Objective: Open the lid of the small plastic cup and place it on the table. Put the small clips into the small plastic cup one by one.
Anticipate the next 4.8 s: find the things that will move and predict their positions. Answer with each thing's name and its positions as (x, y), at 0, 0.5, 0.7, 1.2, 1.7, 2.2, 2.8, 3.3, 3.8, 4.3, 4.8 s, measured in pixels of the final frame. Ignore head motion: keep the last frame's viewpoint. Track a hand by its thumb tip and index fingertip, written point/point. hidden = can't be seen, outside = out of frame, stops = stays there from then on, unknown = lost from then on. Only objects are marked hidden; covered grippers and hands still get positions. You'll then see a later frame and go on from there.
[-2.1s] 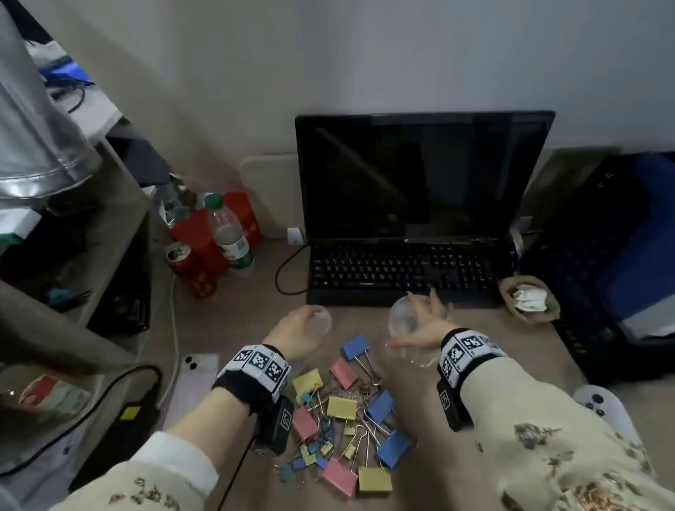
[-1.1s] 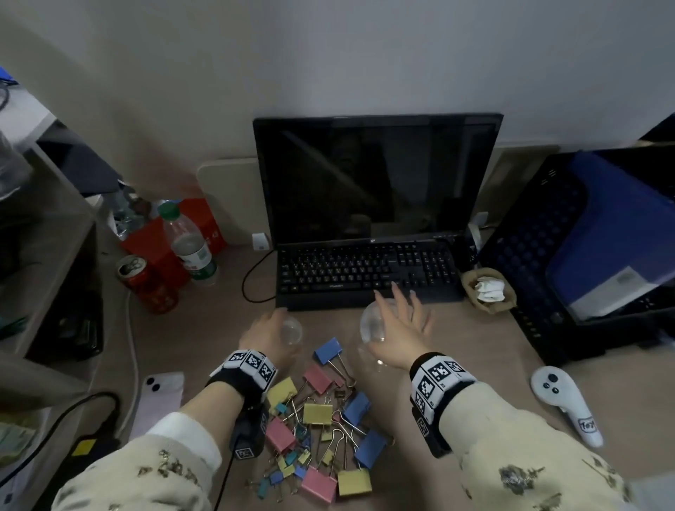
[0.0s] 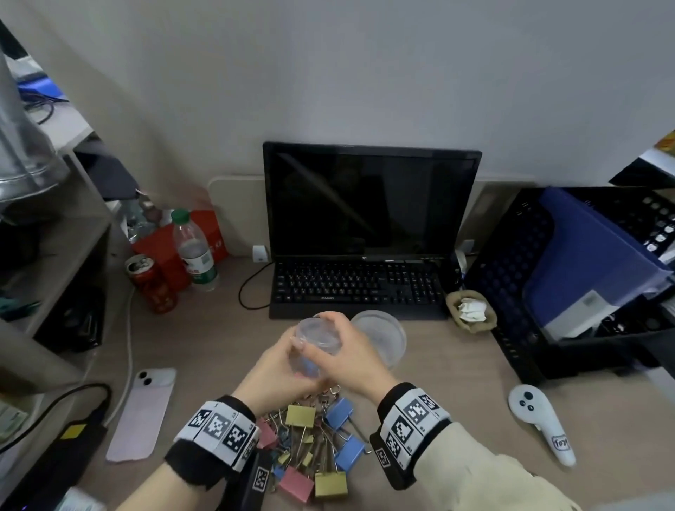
small clear plastic cup: (314, 346) (316, 372) (315, 377) (280, 385) (249, 386) (235, 380) (240, 378) (244, 379) (260, 393) (220, 373) (211, 378)
small clear round lid: (317, 334) (320, 357) (324, 361) (385, 405) (388, 405) stops
small pink binder clip: hidden hidden hidden hidden hidden hidden hidden (332, 390) (269, 373) (220, 375) (211, 382)
left hand: (334, 382)/(324, 330) (332, 403)/(322, 381) (330, 410)/(321, 384) (305, 408)/(283, 376) (274, 390)/(248, 379) (257, 384)/(235, 370) (260, 394)/(234, 358) (264, 394)/(240, 359) (277, 420)/(262, 371) (240, 387)/(214, 351) (230, 394)/(208, 358)
right hand: (297, 340)/(316, 312) (305, 353)/(330, 363) (308, 362)/(329, 363) (365, 419)/(390, 396) (379, 411)/(392, 402) (371, 416)/(379, 397) (319, 400)/(315, 378) (329, 400)/(330, 389) (267, 378)/(271, 370) (276, 390)/(276, 388) (252, 404)/(272, 379)

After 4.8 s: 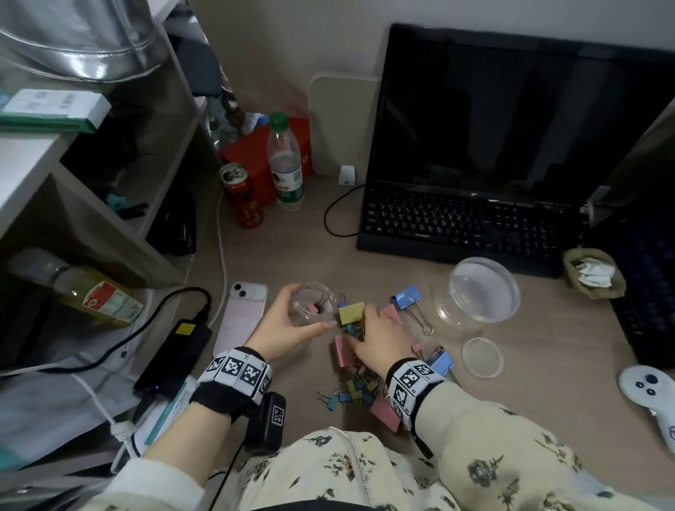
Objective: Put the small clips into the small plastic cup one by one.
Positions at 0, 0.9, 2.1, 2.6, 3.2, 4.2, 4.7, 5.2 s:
small clear plastic cup: (312, 305) (318, 321) (304, 310) (308, 316) (332, 326) (303, 344) (314, 345) (334, 350)
small pink binder clip: (312, 309) (315, 323) (303, 313) (306, 320) hidden hidden hidden hidden
left hand: (333, 324)/(305, 283) (341, 342)/(316, 302) (323, 329)/(300, 291) (324, 337)/(303, 296) (345, 351)/(330, 307) (324, 366)/(298, 324) (336, 369)/(308, 322) (365, 378)/(333, 324)
right hand: (345, 333)/(363, 312) (364, 313)/(371, 311) (346, 324)/(343, 296) (360, 330)/(359, 320) (357, 318)/(347, 308) (351, 398)/(342, 362) (370, 362)/(364, 359) (344, 339)/(339, 328)

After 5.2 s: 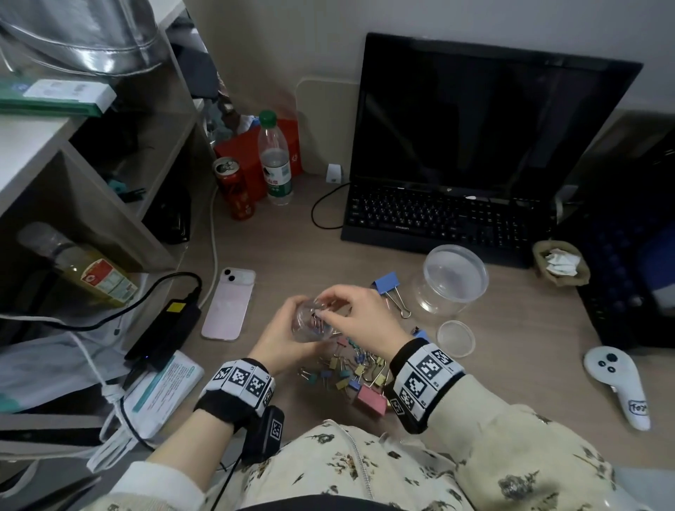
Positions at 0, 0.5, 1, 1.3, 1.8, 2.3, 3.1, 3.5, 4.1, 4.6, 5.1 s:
small clear plastic cup: (312, 321) (288, 325) (287, 329) (292, 324) (296, 323) (270, 309) (261, 327) (212, 331) (218, 325) (285, 316) (298, 315)
small blue binder clip: hidden hidden hidden hidden (301, 315) (239, 404) (239, 404) (239, 404) (248, 371) hidden hidden
small teal binder clip: (311, 376) (311, 376) (311, 376) (311, 376) (311, 376) (307, 373) (274, 315) hidden hidden hidden hidden
left hand: (339, 344)/(313, 301) (310, 345)/(284, 308) (306, 347)/(280, 308) (311, 344)/(288, 304) (315, 346)/(297, 306) (293, 324)/(267, 292) (278, 348)/(261, 310) (239, 347)/(208, 313) (242, 345)/(217, 306) (303, 339)/(286, 297) (316, 338)/(294, 295)
right hand: (320, 308)/(317, 299) (324, 363)/(326, 341) (337, 367)/(328, 351) (341, 351)/(336, 344) (308, 325)/(299, 307) (307, 375)/(308, 354) (273, 315)/(267, 308) (263, 376)/(255, 369) (250, 396)/(248, 383) (301, 297)/(301, 288) (348, 337)/(343, 332)

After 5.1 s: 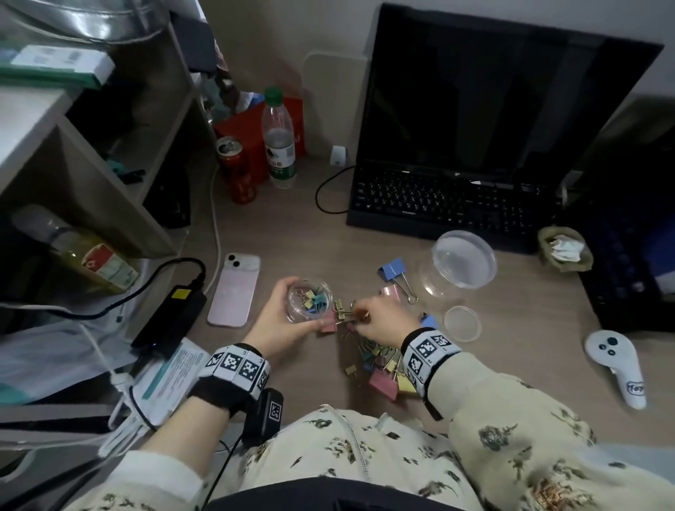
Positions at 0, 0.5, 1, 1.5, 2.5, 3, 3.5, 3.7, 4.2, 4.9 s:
small clear plastic cup: (309, 301) (304, 301) (311, 297) (312, 292) (309, 292) (312, 294) (314, 295) (322, 298) (326, 302) (306, 315)
left hand: (329, 325)/(304, 282) (328, 323)/(299, 280) (333, 318)/(305, 276) (330, 313)/(306, 276) (325, 314)/(305, 279) (329, 314)/(307, 278) (330, 316)/(308, 277) (338, 320)/(321, 280) (346, 326)/(324, 286) (324, 338)/(301, 299)
right hand: (358, 323)/(353, 318) (361, 337)/(350, 321) (361, 301)/(354, 298) (349, 273)/(347, 265) (345, 320)/(330, 293) (358, 315)/(340, 295) (363, 278)/(356, 275) (344, 277)/(340, 272) (350, 281)/(346, 281) (371, 359)/(358, 343)

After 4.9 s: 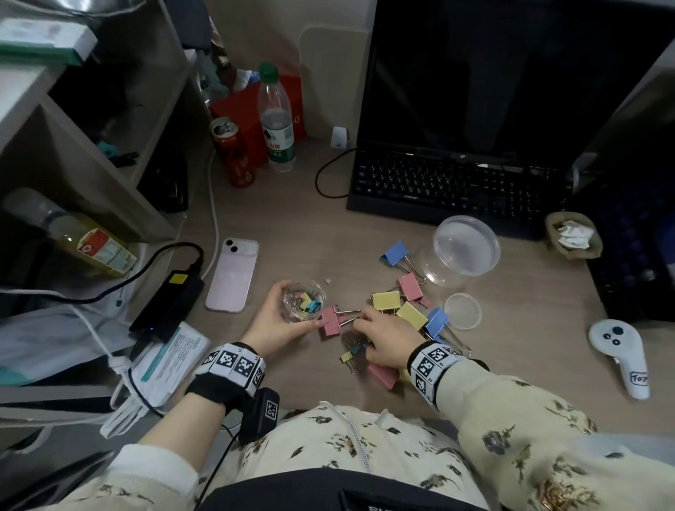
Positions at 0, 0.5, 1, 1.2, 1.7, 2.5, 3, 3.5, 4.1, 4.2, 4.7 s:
small clear plastic cup: (303, 301) (311, 300) (333, 303) (334, 297) (312, 294) (304, 296) (304, 294) (320, 290) (288, 272) (290, 273) (293, 275)
large pink binder clip: (330, 321) (330, 321) (330, 321) (330, 321) (330, 321) (330, 321) (330, 321) (330, 321) (330, 321) (321, 309) (312, 306)
small yellow binder clip: (346, 357) (346, 357) (346, 357) (346, 357) (346, 357) (357, 334) (364, 320) hidden hidden hidden hidden
left hand: (321, 324)/(298, 285) (327, 326)/(305, 283) (350, 329)/(334, 285) (349, 325)/(339, 283) (328, 317)/(307, 276) (319, 322)/(299, 281) (319, 320)/(300, 278) (335, 315)/(322, 276) (309, 291)/(285, 259) stops
right hand: (368, 345)/(355, 329) (373, 335)/(371, 325) (359, 292)/(356, 286) (343, 292)/(339, 274) (354, 351)/(349, 315) (352, 350)/(347, 326) (360, 324)/(357, 316) (318, 278)/(325, 269) (351, 298)/(342, 279) (350, 300)/(346, 289) (349, 310)/(349, 302)

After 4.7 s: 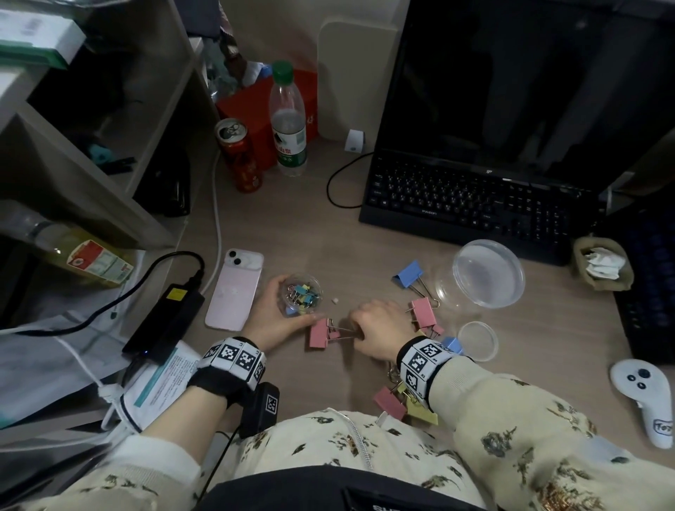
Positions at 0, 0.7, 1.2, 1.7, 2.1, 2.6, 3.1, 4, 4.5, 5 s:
small clear plastic cup: (299, 296) (297, 292) (298, 297) (304, 304) (306, 305) (303, 305) (306, 306) (302, 302) (305, 305) (320, 311)
large pink binder clip: (319, 333) (329, 292) (337, 293) stops
small pink binder clip: (333, 335) (333, 335) (333, 328) hidden hidden hidden (336, 306) (313, 314) (314, 317) (329, 323)
left hand: (320, 319)/(296, 279) (317, 312)/(291, 272) (318, 318)/(292, 277) (325, 327)/(300, 284) (326, 330)/(303, 287) (323, 330)/(301, 286) (328, 332)/(306, 289) (322, 327)/(301, 285) (325, 330)/(303, 285) (337, 338)/(319, 293)
right hand: (357, 335)/(357, 326) (357, 314)/(364, 316) (342, 359)/(330, 337) (351, 337)/(350, 331) (348, 336)/(345, 315) (356, 347)/(344, 330) (343, 305)/(343, 300) (375, 330)/(370, 322) (387, 319)/(385, 322) (379, 310)/(377, 313)

